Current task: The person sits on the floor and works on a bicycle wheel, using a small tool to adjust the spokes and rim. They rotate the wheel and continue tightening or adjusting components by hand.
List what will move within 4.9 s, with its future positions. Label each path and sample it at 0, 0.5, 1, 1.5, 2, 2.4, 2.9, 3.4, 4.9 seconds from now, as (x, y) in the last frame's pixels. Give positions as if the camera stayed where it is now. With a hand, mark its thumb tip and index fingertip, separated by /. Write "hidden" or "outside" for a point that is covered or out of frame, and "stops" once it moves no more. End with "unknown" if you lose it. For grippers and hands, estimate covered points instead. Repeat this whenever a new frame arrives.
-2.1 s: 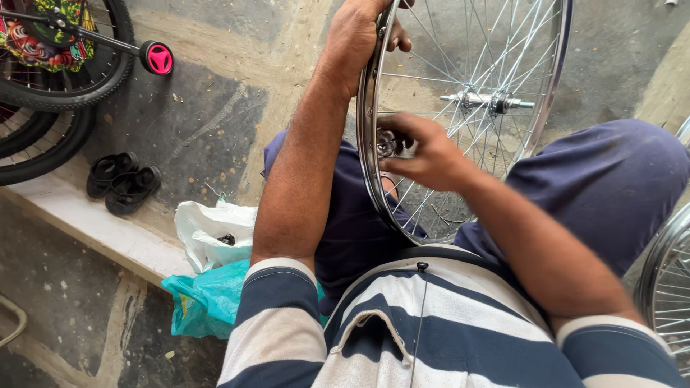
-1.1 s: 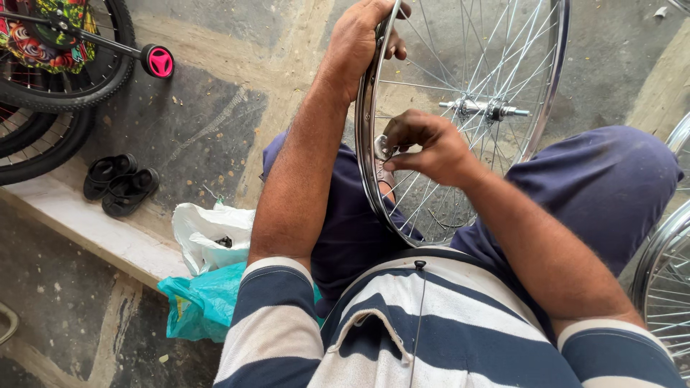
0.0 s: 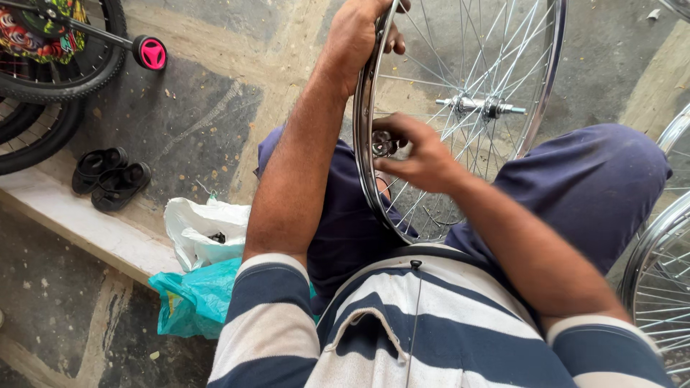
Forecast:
small round metal spoke wrench: (382, 143) (381, 145) (380, 145) (377, 145) (381, 143) (384, 148) (380, 149) (403, 135) (382, 145)
right hand: (372, 159)/(371, 133) (375, 161)/(372, 135) (375, 168)/(377, 135) (389, 156)/(387, 145) (371, 159)/(374, 137) (374, 154)/(383, 134) (379, 158)/(384, 141) (394, 154)/(405, 143) (376, 161)/(379, 134)

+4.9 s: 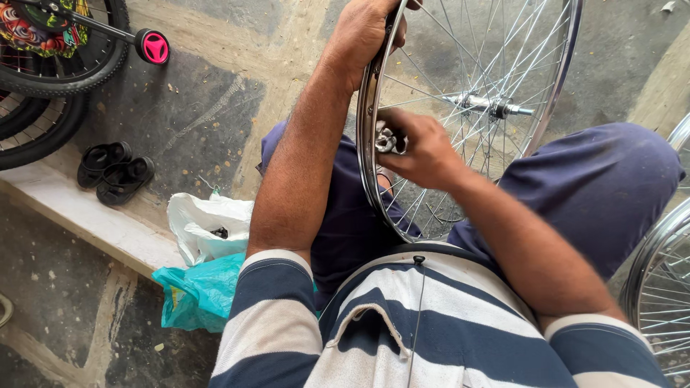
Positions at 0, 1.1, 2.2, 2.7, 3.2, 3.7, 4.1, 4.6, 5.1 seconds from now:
chrome spoked bicycle wheel: (481, 103) (480, 103) (471, 117) (477, 103) (477, 105) (476, 99) (476, 101) (478, 102) (483, 101)
small round metal spoke wrench: (386, 138) (383, 139) (378, 150) (379, 136) (384, 145) (380, 138) (380, 140) (386, 144) (388, 142)
left hand: outside/(414, 11) outside/(411, 14) outside outside/(413, 1) outside/(409, 6) outside/(411, 0) outside outside/(416, 3) outside/(414, 13)
right hand: (380, 155)/(384, 126) (376, 158)/(380, 140) (379, 168)/(384, 154) (387, 137)/(383, 126) (398, 150)/(394, 137) (379, 154)/(375, 128) (382, 156)/(386, 138) (387, 152)/(391, 133) (382, 160)/(376, 134)

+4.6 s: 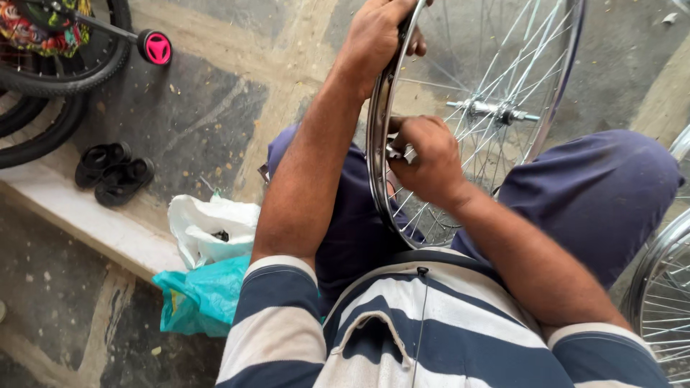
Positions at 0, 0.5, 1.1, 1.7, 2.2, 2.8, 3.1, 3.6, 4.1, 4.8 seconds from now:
left hand: outside/(426, 8) outside/(424, 18) outside/(414, 31) outside/(413, 25) outside/(414, 24) outside/(417, 24) outside/(418, 21) outside/(415, 23) outside/(422, 8) outside/(424, 13)
right hand: (394, 157)/(398, 139) (389, 167)/(384, 139) (385, 162)/(386, 140) (403, 155)/(405, 138) (389, 161)/(389, 147) (392, 158)/(394, 135) (389, 160)/(394, 139) (392, 161)/(390, 135) (385, 165)/(383, 136) (396, 146)/(397, 133)

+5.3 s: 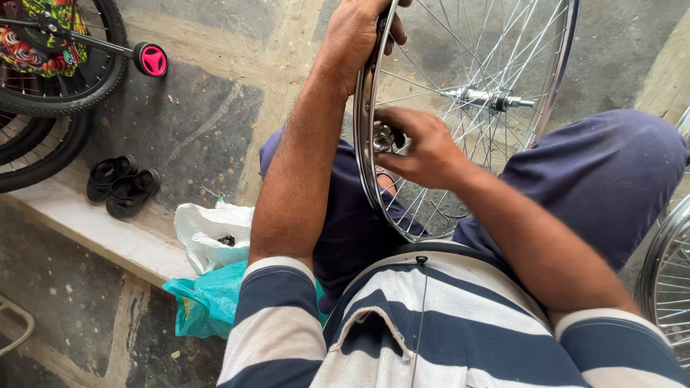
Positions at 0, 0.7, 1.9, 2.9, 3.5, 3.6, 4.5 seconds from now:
left hand: outside/(401, 18) outside/(396, 42) outside outside/(405, 28) stops
right hand: (379, 156)/(380, 122) (374, 160)/(376, 136) (377, 144)/(375, 133) (379, 147)/(378, 122) (378, 146)/(384, 124) stops

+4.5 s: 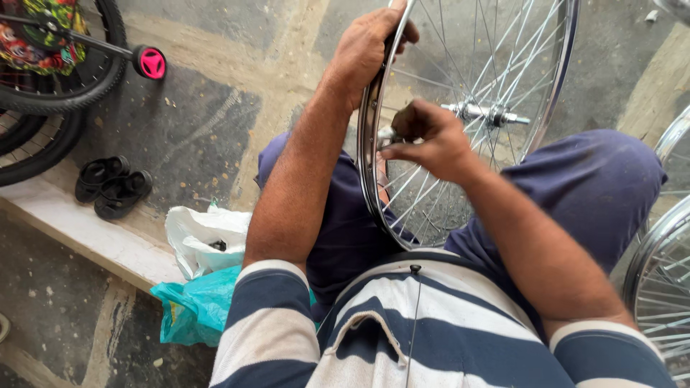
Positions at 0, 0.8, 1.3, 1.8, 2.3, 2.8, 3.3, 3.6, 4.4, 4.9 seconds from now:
left hand: (400, 5)/(413, 40) outside/(416, 32) (399, 3)/(415, 33) (399, 6)/(414, 38) (400, 7)/(415, 38) (398, 7)/(413, 38) (397, 7)/(413, 38) (398, 6)/(413, 39) (386, 7)/(404, 33) (396, 13)/(408, 38)
right hand: (381, 152)/(388, 133) (399, 142)/(401, 125) (383, 147)/(387, 115) (377, 152)/(384, 131) (379, 148)/(384, 119) (375, 151)/(384, 127) (376, 147)/(383, 116) (392, 140)/(385, 130) (384, 145)/(384, 132) (380, 151)/(382, 127)

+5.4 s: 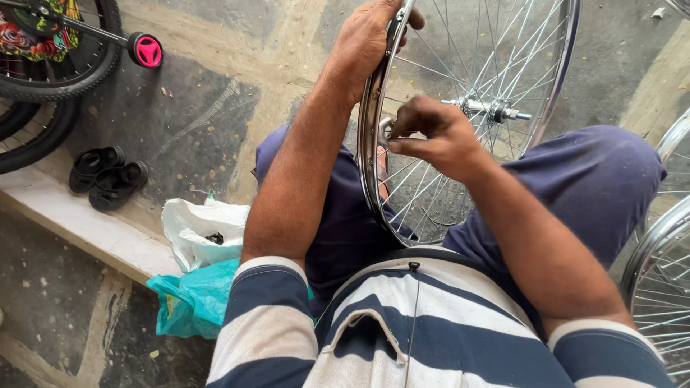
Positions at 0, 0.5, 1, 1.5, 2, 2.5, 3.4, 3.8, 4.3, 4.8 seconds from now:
chrome spoked bicycle wheel: (480, 107) (481, 108) (481, 107) (475, 115) (507, 102) (533, 24) (528, 95) (501, 110) (503, 113) (509, 112)
small round metal spoke wrench: (387, 130) (389, 134) (385, 132) (379, 139) (577, 74) outside (462, 115) (395, 136) (398, 163) (390, 159)
left hand: outside/(415, 31) outside/(416, 29) outside/(411, 30) outside/(407, 6) (488, 65)/outside outside (428, 88)/(426, 69) (411, 85)/(395, 49) (436, 14)/(413, 16) (433, 21)/(407, 41)
right hand: (379, 149)/(384, 130) (382, 144)/(384, 117) (381, 156)/(376, 112) (389, 131)/(381, 124) (594, 88)/(596, 77) outside (457, 134)/(466, 114) (395, 143)/(393, 134) (392, 175)/(392, 149) (387, 162)/(394, 151)

